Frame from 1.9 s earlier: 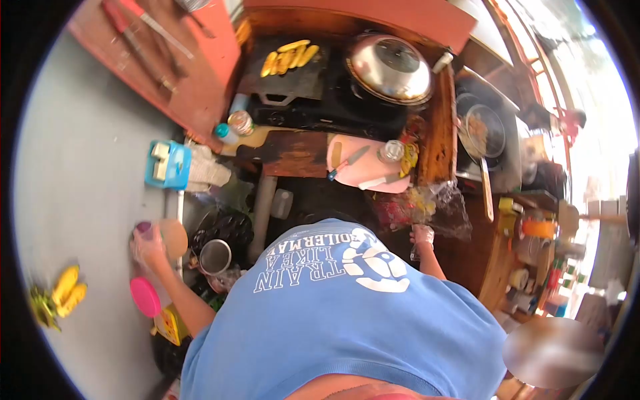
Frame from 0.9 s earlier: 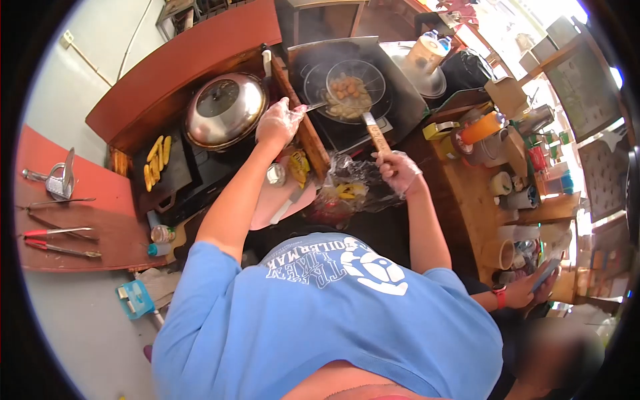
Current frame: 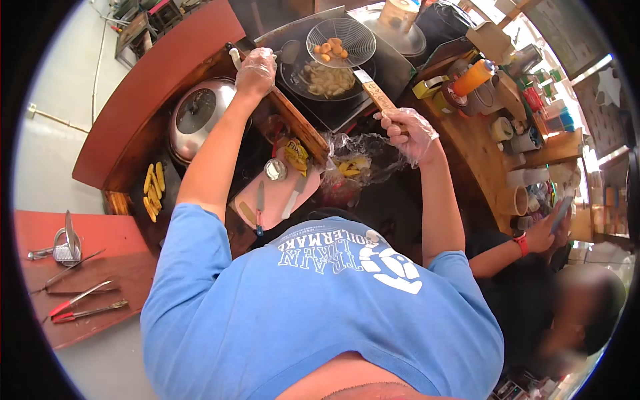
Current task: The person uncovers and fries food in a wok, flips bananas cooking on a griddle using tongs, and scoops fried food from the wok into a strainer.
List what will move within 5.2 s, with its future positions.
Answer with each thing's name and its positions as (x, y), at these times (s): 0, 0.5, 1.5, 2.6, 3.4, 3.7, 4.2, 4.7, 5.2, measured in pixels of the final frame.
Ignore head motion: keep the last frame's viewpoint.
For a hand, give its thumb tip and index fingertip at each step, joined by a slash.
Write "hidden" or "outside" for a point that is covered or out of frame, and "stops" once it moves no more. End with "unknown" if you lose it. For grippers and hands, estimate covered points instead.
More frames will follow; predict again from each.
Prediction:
wire mesh strainer with wooden handle: (344, 50) (348, 40) (351, 41) (359, 29) (354, 58) (348, 62) stops
metal ladle with pink handle tip: (280, 54) (279, 52) (293, 67) (308, 75) (268, 72) (296, 66) (311, 55) (316, 72) (312, 78)
left hand: (272, 56)/(270, 58) (269, 55)/(271, 53) (289, 69)/(286, 71) (279, 74)/(287, 74) (236, 73)/(242, 74) (265, 65)/(271, 64) (293, 69)/(291, 66) (295, 84)/(293, 81) (283, 85)/(286, 89)
right hand: (389, 114)/(378, 115) (390, 109)/(378, 111) (412, 104)/(407, 105) (405, 90)/(402, 92) (394, 119)/(397, 123) (389, 124)/(392, 126) stops

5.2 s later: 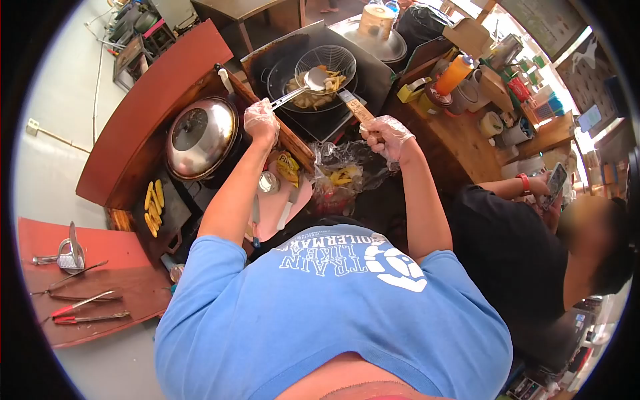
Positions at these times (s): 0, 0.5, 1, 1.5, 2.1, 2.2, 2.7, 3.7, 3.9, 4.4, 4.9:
wire mesh strainer with wooden handle: (329, 76) (334, 74) (343, 66) (347, 61) (350, 57) (349, 57) (352, 58) (339, 77) (333, 77) (308, 82) (303, 82)
metal ladle with pink handle tip: (296, 92) (290, 92) (276, 82) (275, 84) (292, 102) (296, 102) (285, 97) (274, 88) (279, 98) (265, 108) (265, 108)
left hand: (267, 99)/(270, 104) (255, 95)/(260, 99) (252, 86)/(255, 89) (267, 88)/(265, 89) (273, 100)/(273, 105) (280, 97)/(278, 104) (255, 99)/(259, 104) (266, 91)/(263, 91) (262, 90)/(258, 103) (69, 278)/(70, 277) (67, 284)/(66, 284)
right hand: (365, 125)/(368, 126) (371, 123)/(373, 125) (378, 118)/(378, 121) (383, 113)/(383, 115) (389, 110)/(389, 113) (391, 111)/(389, 114) (396, 115)/(394, 119) (379, 124)/(381, 128) (375, 122)/(377, 126) (374, 118)/(370, 123) (367, 117)/(362, 119)

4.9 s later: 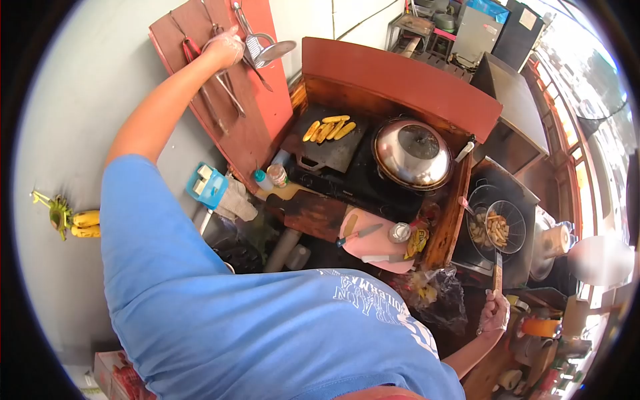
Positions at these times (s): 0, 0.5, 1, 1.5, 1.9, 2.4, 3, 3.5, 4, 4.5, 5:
wire mesh strainer with wooden handle: (504, 232) (506, 238) (511, 241) (524, 247) (532, 249) (533, 257) (535, 255) (533, 256) stops
metal tongs with slotted tips: (234, 65) (252, 64) (264, 65) (470, 171) (506, 217) (512, 226) (513, 223) (515, 221) (519, 219) (511, 231) (512, 205)
left hand: (232, 54)/(230, 52) (237, 38)/(243, 31) (240, 33)/(240, 32) (444, 161)/(459, 144) (495, 210)/(491, 208) (502, 216)/(499, 215) (503, 215)/(500, 213) (510, 211)/(504, 209) (510, 208)/(509, 205) (503, 221)/(501, 217) (503, 196)/(501, 193)
right hand: (498, 293)/(494, 291) (499, 296)/(496, 295) (505, 302)/(501, 299) (507, 306)/(502, 309) (503, 303)/(500, 309) (499, 306)/(496, 315) stops

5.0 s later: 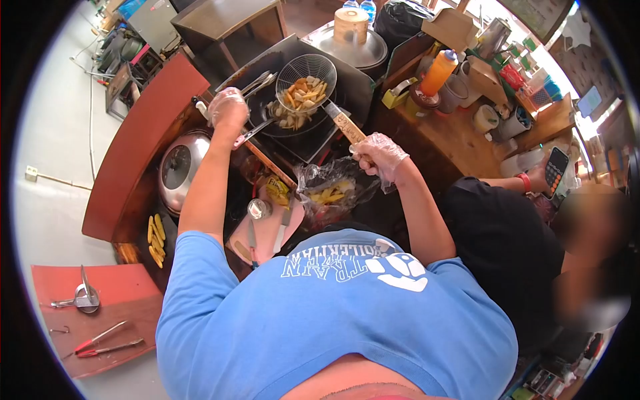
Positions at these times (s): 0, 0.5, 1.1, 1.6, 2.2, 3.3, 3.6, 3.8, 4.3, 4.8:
metal tongs with slotted tips: (256, 86) (285, 100) (252, 101) (293, 86) (287, 82) (278, 96) (280, 98) (255, 93) (288, 88) (282, 78)
left hand: (237, 99)/(236, 99) (270, 116)/(263, 119) (238, 118)/(231, 120) (275, 96)/(273, 97) (264, 93)/(264, 95) (259, 108)/(255, 107) (256, 110)/(257, 111) (238, 107)/(233, 109) (273, 98)/(269, 99) (260, 90)/(261, 94)

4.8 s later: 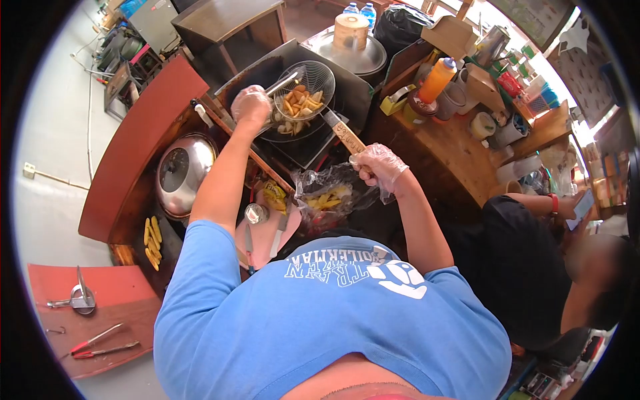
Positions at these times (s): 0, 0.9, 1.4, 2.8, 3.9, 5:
metal tongs with slotted tips: (282, 83) (287, 97) (295, 98) (290, 93) (303, 91) (298, 98)
left hand: (260, 95)/(261, 99) (267, 106)/(268, 106) (271, 103)/(270, 104) (269, 104)/(265, 106) (291, 104)/(288, 100) (279, 105)/(275, 104)

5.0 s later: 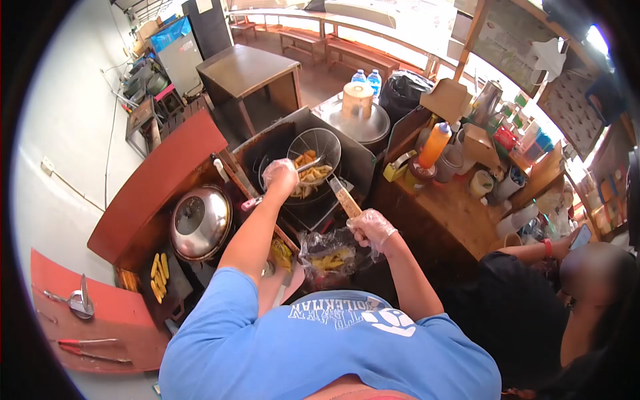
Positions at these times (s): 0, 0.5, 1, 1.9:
metal tongs with slotted tips: (307, 166) (305, 165) (307, 173) (295, 179)
left hand: (289, 171)/(286, 169) (282, 174)/(280, 171) (286, 181)/(283, 179) (279, 187)/(272, 188)

